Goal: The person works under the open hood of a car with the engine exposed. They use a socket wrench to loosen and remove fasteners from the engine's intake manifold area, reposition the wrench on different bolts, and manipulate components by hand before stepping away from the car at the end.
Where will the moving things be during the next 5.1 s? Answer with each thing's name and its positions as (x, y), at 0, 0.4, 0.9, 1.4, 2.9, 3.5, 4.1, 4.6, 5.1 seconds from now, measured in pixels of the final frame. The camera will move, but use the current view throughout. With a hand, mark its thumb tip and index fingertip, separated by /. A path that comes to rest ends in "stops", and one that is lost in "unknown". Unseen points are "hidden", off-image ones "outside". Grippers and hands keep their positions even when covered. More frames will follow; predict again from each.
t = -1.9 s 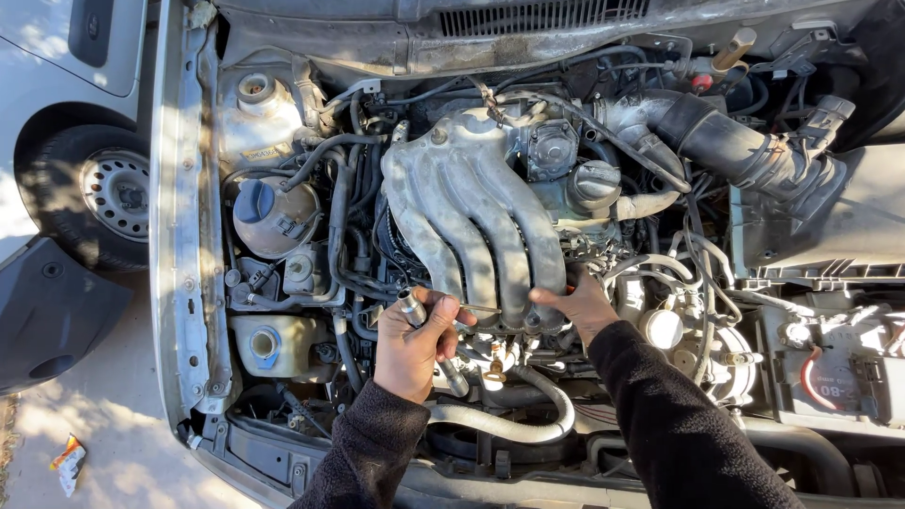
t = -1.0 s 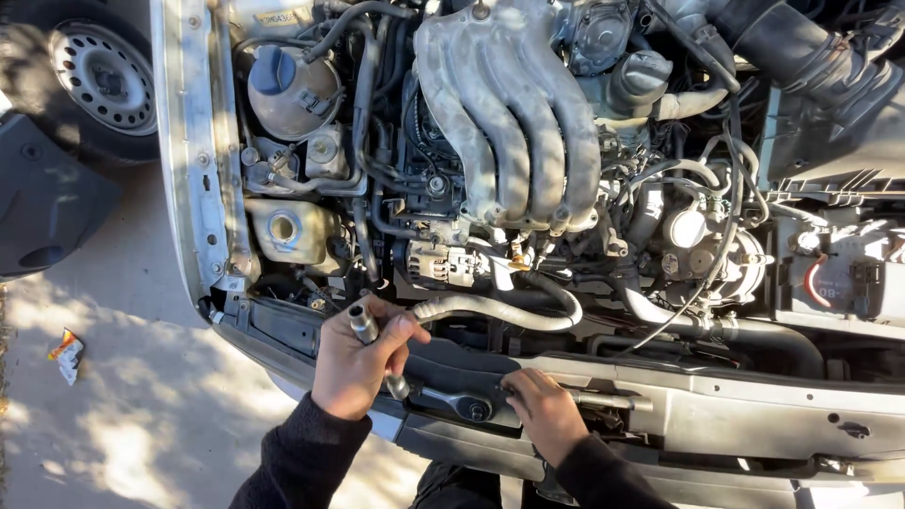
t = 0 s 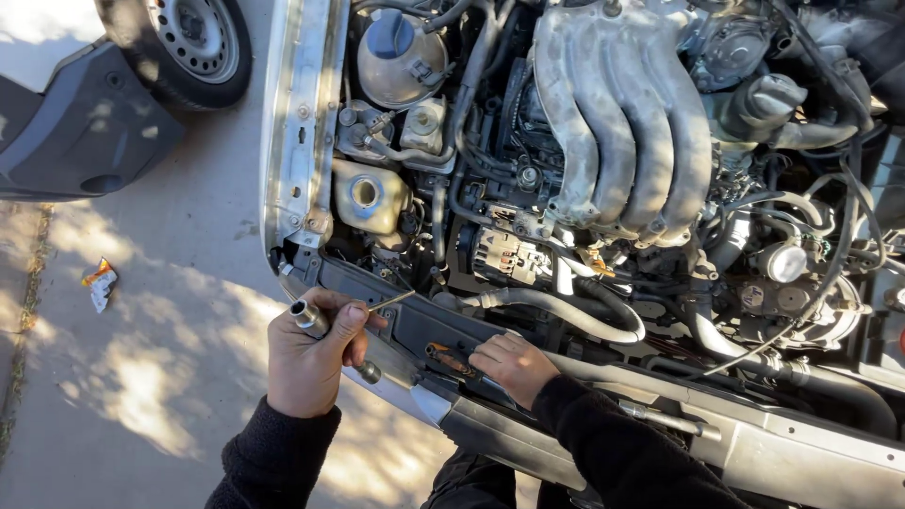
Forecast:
silver socket wrench extension: (337, 345) (269, 371) (277, 355) (568, 157) (587, 143) (554, 152) (554, 129) (556, 114) (542, 143)
thin metal hex key: (385, 304) (315, 323) (324, 312) (618, 143) hidden (615, 148) (614, 150) hidden hidden
left hand: (359, 313)/(357, 316) (283, 334)/(285, 340) (293, 318)/(297, 320) (611, 133)/(606, 144) (624, 144)/(601, 135) (603, 149)/(594, 148) (586, 143)/(603, 140) (592, 139)/(597, 137) (586, 154)/(588, 148)
right hand: (485, 368)/(473, 357) (398, 323)/(392, 315) (411, 307)/(410, 281) (573, 311)/(579, 299) (643, 254)/(651, 241) (610, 155)/(616, 143) (605, 152)/(612, 146) (604, 154)/(614, 147) (599, 159)/(610, 154)

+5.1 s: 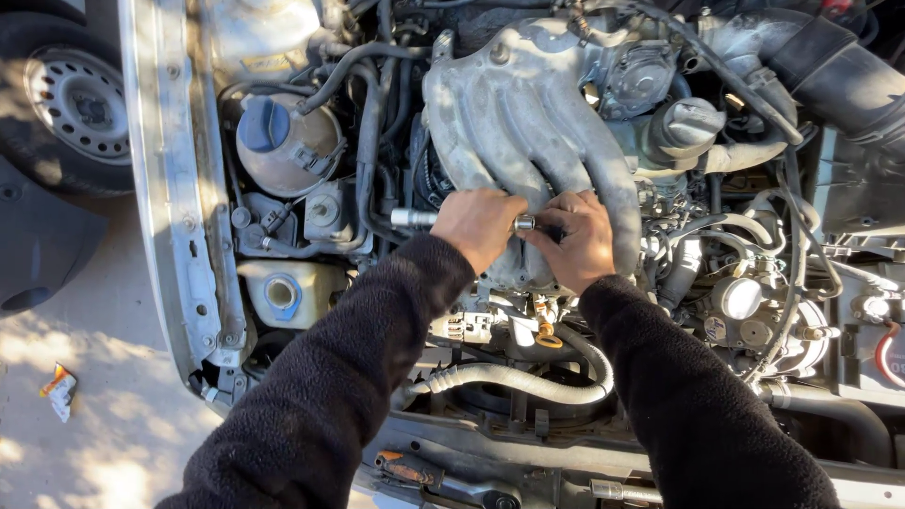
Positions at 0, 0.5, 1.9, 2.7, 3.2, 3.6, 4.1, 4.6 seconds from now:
silver socket wrench extension: (462, 221) (460, 201) (463, 181) (451, 205) (463, 196) (459, 210) (455, 223) (514, 244)
left hand: (508, 227)/(510, 220) (516, 202)/(509, 215) (511, 199)/(505, 214) (520, 229)/(487, 207) (531, 220)/(504, 205) (521, 213)/(502, 203) (523, 218)/(503, 207) (544, 225)/(512, 230)
right hand: (520, 235)/(531, 226) (517, 232)/(535, 226) (516, 229)/(528, 226) (523, 226)/(531, 223) (527, 222)/(531, 220) (526, 226)/(533, 221) (527, 228)/(532, 222) (536, 222)/(538, 222)

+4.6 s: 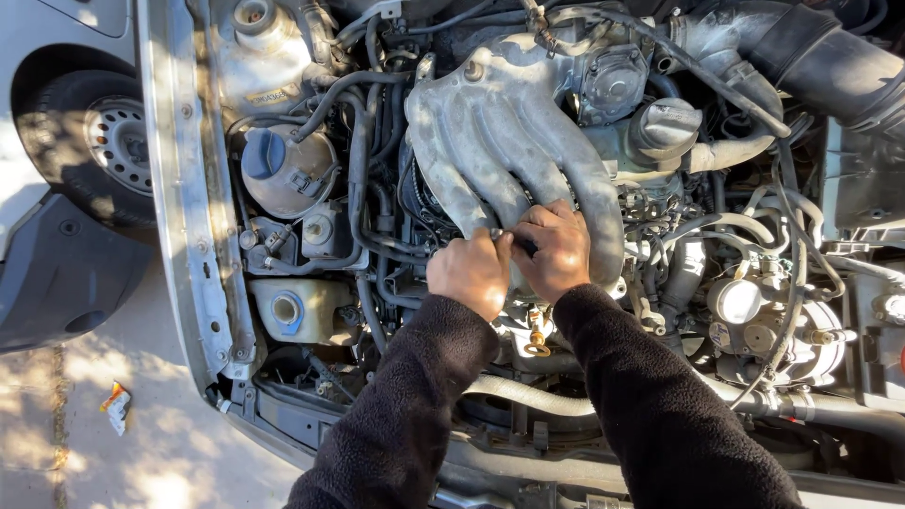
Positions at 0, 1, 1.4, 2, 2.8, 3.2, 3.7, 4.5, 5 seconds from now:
silver socket wrench extension: (478, 262) (341, 422) (333, 457) (377, 442) (358, 443) hidden hidden hidden hidden
thin metal hex key: (506, 236) (523, 238) (518, 244) (539, 235) (550, 228) (556, 223) (552, 254) (539, 233) (542, 219)
left hand: (512, 241)/(485, 248) (337, 385)/(313, 344) (321, 448)/(286, 442) (371, 436)/(325, 433) (468, 324)/(462, 314) (541, 235)/(541, 232) (563, 215)/(533, 221) (527, 246)/(507, 249) (537, 208)/(520, 226)
right hand: (508, 239)/(509, 239) (503, 254)/(511, 230) (533, 239)/(528, 234) (555, 205)/(541, 213) (541, 227)/(535, 229) (542, 239)/(565, 201) (541, 236)/(547, 232) (544, 230)/(545, 231) (542, 229)/(550, 232)

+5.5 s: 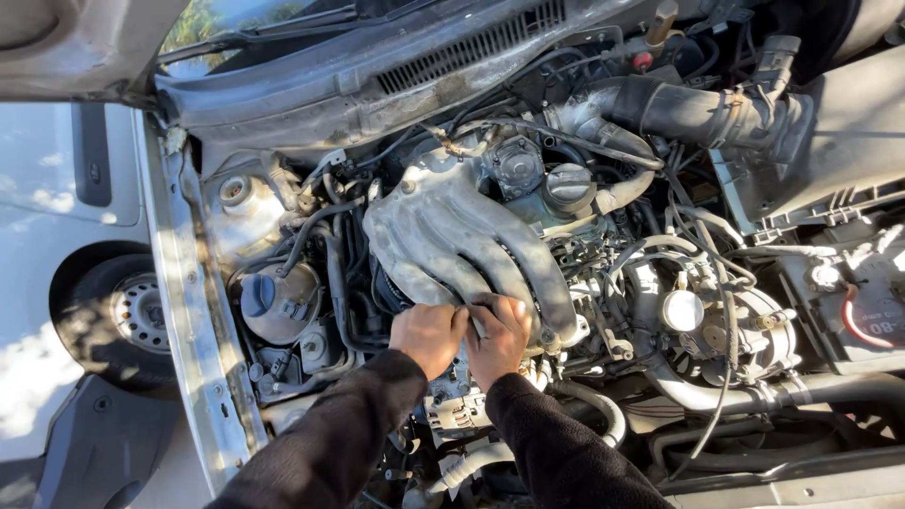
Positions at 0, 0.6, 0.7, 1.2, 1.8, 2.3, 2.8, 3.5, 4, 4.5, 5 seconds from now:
left hand: (466, 314)/(439, 331) (449, 284)/(444, 309) (446, 292)/(431, 318) (464, 286)/(445, 297) (470, 305)/(451, 293) (449, 323)/(442, 321) (467, 283)/(454, 304) (467, 286)/(452, 297) (450, 325)/(443, 303) (448, 283)/(438, 311) (479, 293)/(467, 283)

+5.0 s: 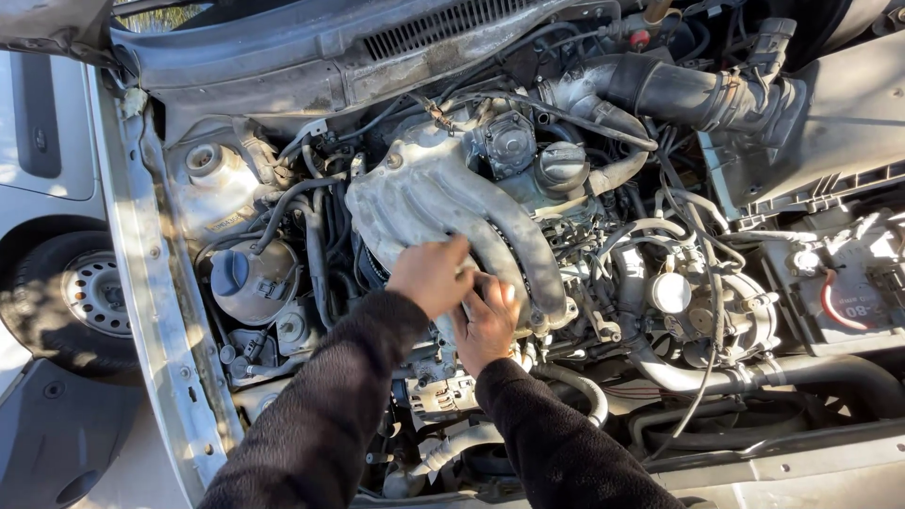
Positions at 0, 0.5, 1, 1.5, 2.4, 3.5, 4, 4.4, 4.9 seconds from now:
thin metal hex key: (462, 303) (439, 293) (451, 282) (456, 280) (450, 289) (453, 290) (460, 295) (455, 290) (463, 297)
left hand: (468, 274)/(456, 264) (441, 306)/(437, 308) (445, 273)/(448, 253) (447, 285)/(425, 296) (434, 310)/(435, 308) (439, 274)/(430, 280) (459, 304)/(451, 289) (446, 293)/(439, 299) (485, 290)/(452, 317)
right hand: (448, 296)/(455, 298) (446, 295)/(450, 293) (439, 296)/(449, 290) (454, 290)/(461, 276) (463, 295)/(466, 284) (453, 295)/(458, 294) (459, 299)/(461, 293) stops

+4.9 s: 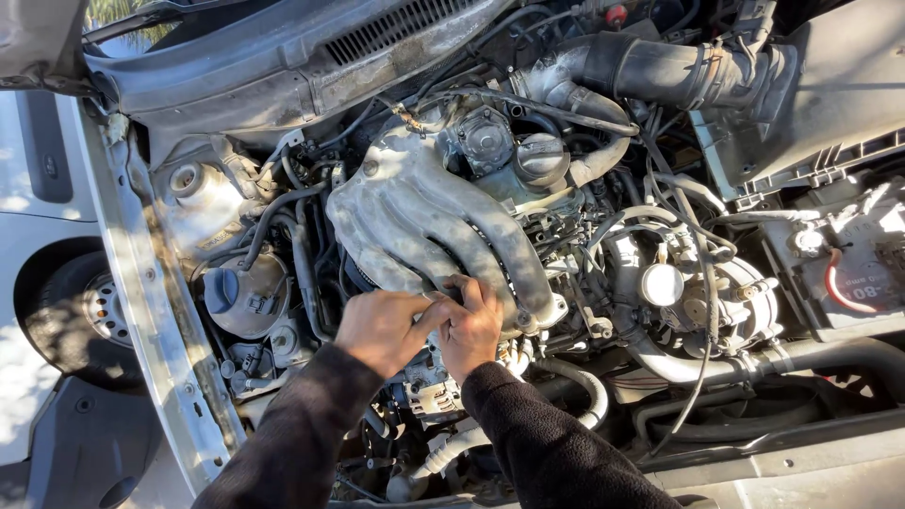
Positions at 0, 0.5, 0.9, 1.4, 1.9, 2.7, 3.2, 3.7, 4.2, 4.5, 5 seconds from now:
thin metal hex key: (428, 304) (434, 293) (426, 295) (427, 295) (429, 295) (447, 287) (455, 280) (453, 275) (453, 274) (448, 279) (451, 272)
left hand: (444, 297)/(417, 325) (436, 273)/(411, 305) (420, 280)/(394, 311) (446, 275)/(415, 321) (423, 290)/(422, 280) (413, 292)/(432, 305) (405, 262)/(432, 279) (413, 270)/(437, 286) (422, 274)/(441, 286) (419, 274)/(437, 282) (438, 282)/(444, 278)
right hand: (431, 296)/(436, 300) (427, 301)/(432, 301) (425, 300)/(432, 299) (432, 300)/(437, 301) (427, 297)/(434, 297) (432, 298)/(432, 289) (441, 291)/(440, 286) (438, 288)/(438, 282) (437, 285)/(437, 280) (430, 283)/(430, 282) (433, 276)/(436, 279)

